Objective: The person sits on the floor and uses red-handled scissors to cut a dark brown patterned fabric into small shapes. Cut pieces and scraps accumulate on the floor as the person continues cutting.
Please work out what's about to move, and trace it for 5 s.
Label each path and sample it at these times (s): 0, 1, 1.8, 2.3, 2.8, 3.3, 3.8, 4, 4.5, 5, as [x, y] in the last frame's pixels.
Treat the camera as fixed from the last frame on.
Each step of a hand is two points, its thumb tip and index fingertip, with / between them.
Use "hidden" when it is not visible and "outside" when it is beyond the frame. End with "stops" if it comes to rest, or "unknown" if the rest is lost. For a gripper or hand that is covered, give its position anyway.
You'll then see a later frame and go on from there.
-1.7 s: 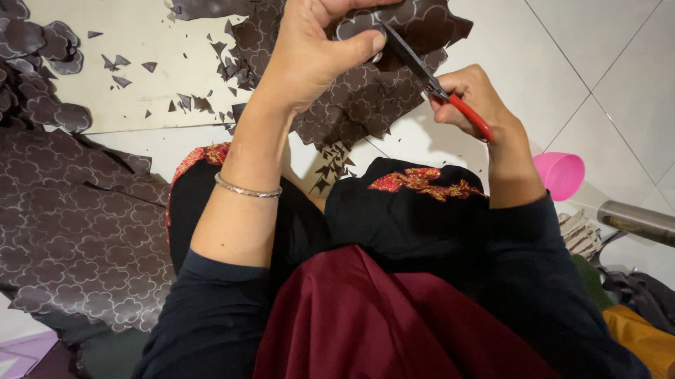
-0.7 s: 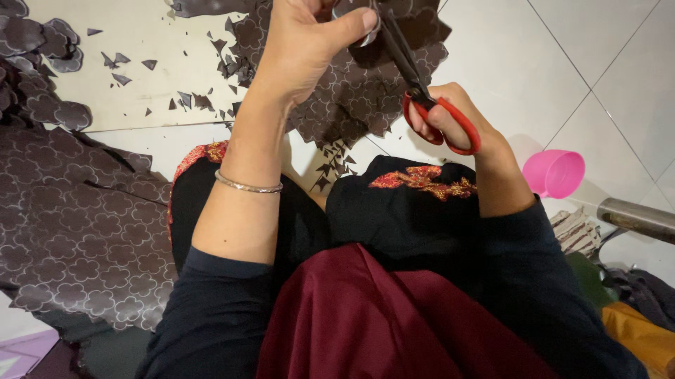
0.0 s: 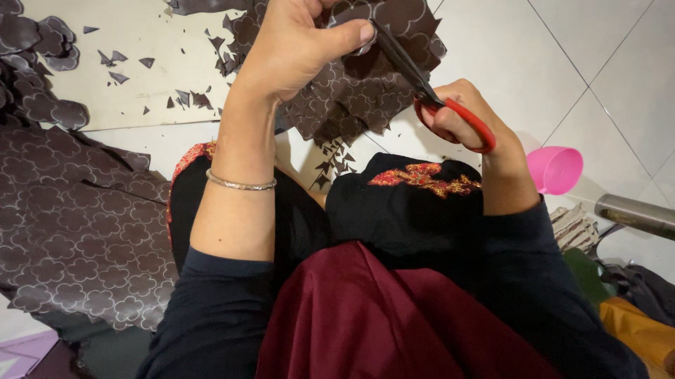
red-handled scissors: [427, 95] [421, 97] [406, 80] [395, 84] [409, 84] [460, 56] [492, 63] [479, 62] [405, 74] [403, 85]
hand-sized piece of brown flower-patterned fabric: [388, 32] [393, 32] [391, 6] [375, 8] outside [406, 17] [406, 37] [392, 30] [318, 4] [324, 21]
left hand: [366, 31]/[364, 12] [378, 32]/[381, 1] outside outside outside [399, 52]/[399, 39] [401, 76]/[407, 59] [398, 66]/[399, 61] outside outside/[340, 4]
right hand: [433, 112]/[446, 130] [441, 117]/[426, 137] [416, 99]/[399, 118] [392, 104]/[386, 114] [399, 112]/[388, 90] [414, 63]/[420, 47] [443, 61]/[444, 48] [433, 64]/[438, 55] [385, 82]/[396, 97] [384, 95]/[395, 103]

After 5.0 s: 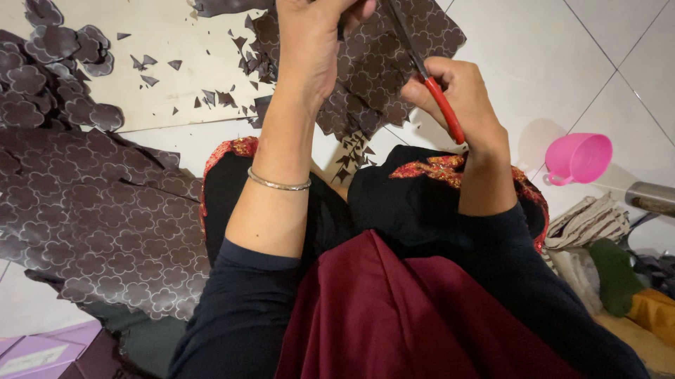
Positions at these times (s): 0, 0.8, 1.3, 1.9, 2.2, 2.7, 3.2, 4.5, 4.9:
hand-sized piece of brown flower-patterned fabric: [346, 15] [360, 15] [359, 17] [360, 19] [359, 18] [360, 21] [360, 20] [357, 17] [355, 17]
left hand: outside outside outside outside/[356, 1] outside/[359, 3] outside/[371, 9] outside/[370, 7] outside/[351, 3] outside

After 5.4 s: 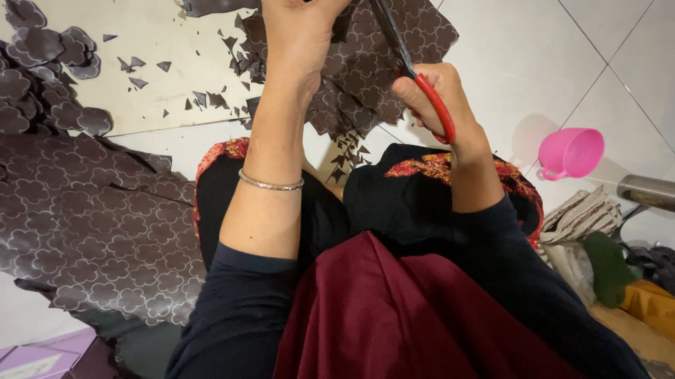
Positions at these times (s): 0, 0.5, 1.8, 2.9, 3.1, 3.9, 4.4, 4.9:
red-handled scissors: [410, 69] [418, 71] [424, 75] [478, 34] [477, 35] [473, 29] [419, 68] [423, 73]
hand-sized piece of brown flower-patterned fabric: [343, 17] [341, 21] [331, 18] [387, 29] [395, 30] [386, 27] [341, 11] [338, 15]
left hand: outside outside outside [385, 30]/[387, 22] [398, 38]/[400, 30] [382, 22]/[380, 25] outside outside
right hand: [397, 84]/[413, 107] [407, 88]/[428, 105] [405, 94]/[449, 102] [424, 55]/[442, 45] [424, 45]/[447, 44] [427, 37]/[441, 40] [409, 82]/[414, 99] [416, 90]/[424, 107]

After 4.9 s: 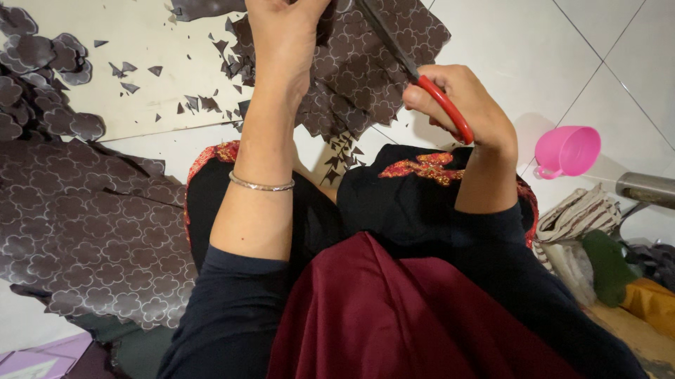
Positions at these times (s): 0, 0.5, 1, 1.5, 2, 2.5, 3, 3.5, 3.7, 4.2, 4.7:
red-handled scissors: [415, 74] [414, 68] [413, 71] [402, 70] [411, 73] [481, 26] [466, 27] [466, 23] [423, 39] [396, 56] [401, 52]
hand-sized piece of brown flower-patterned fabric: [327, 17] [330, 13] [326, 19] [323, 18] [323, 17] [382, 24] [381, 35] hidden hidden hidden hidden
small brown fabric flower cutout: hidden hidden hidden hidden hidden [419, 30] [413, 40] [387, 21] [367, 5] [371, 7] [377, 17]
left hand: outside/[321, 0] outside outside outside outside [384, 28]/[385, 16] [392, 31]/[379, 2] [381, 27]/[381, 1] [366, 4]/outside [371, 5]/outside [378, 9]/outside
right hand: [407, 91]/[417, 107] [405, 88]/[411, 104] [404, 90]/[414, 105] [392, 92]/[415, 107] [400, 92]/[399, 94] [425, 38]/[448, 38] [423, 47]/[441, 35] [424, 37]/[432, 32] [408, 54]/[397, 54] [388, 73]/[375, 68] [407, 70]/[383, 77]

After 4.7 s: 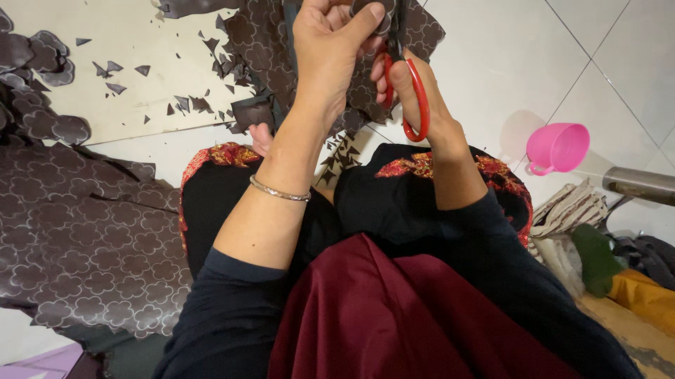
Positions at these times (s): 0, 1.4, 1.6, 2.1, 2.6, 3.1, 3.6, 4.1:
red-handled scissors: [397, 51] [404, 56] [402, 56] [403, 59] [407, 60] [400, 61] [395, 58] [394, 57]
left hand: [373, 6]/outside outside/[368, 13] outside/[365, 19] [375, 1]/[364, 17] outside/[363, 17] outside/[355, 18] outside/[350, 14] outside
right hand: [403, 69]/[377, 75] [419, 70]/[402, 90] [418, 74]/[399, 92] [416, 78]/[404, 95] [419, 83]/[409, 97] [413, 81]/[399, 96] [407, 73]/[395, 97] [405, 71]/[392, 97]

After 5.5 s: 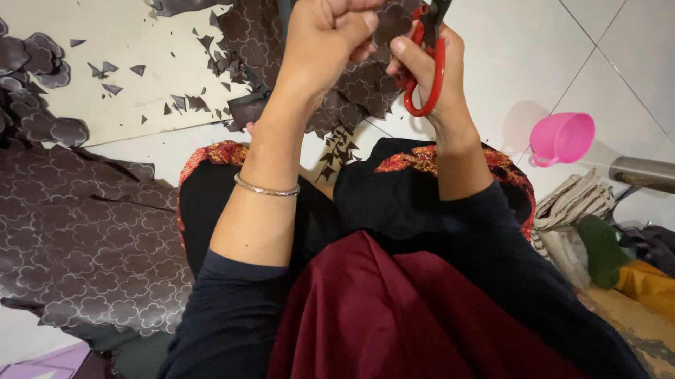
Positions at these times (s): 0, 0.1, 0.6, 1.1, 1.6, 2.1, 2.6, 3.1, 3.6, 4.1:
red-handled scissors: [430, 23] [435, 22] [427, 22] [419, 154] [409, 297] [404, 306] [404, 340] [401, 342] [397, 344] [393, 333]
small brown fabric flower cutout: [393, 19] [396, 18] [367, 14] [366, 132] [366, 256] [356, 289] [349, 301] [342, 301] [338, 298] [335, 293]
left hand: [374, 17]/[383, 1] [365, 2]/[379, 6] [370, 6]/[369, 4] [372, 136]/[376, 105] [374, 263]/[353, 227] [365, 294]/[332, 262] [360, 299]/[308, 287] [352, 303]/[299, 281] [350, 300]/[297, 281] [346, 295]/[302, 280]
right hand: [399, 40]/[403, 43] [404, 37]/[404, 42] [395, 37]/[392, 43] [403, 175]/[389, 158] [419, 362]/[383, 292] [414, 376]/[375, 295] outside/[379, 332] outside/[394, 341] outside/[390, 344] [417, 377]/[403, 346]

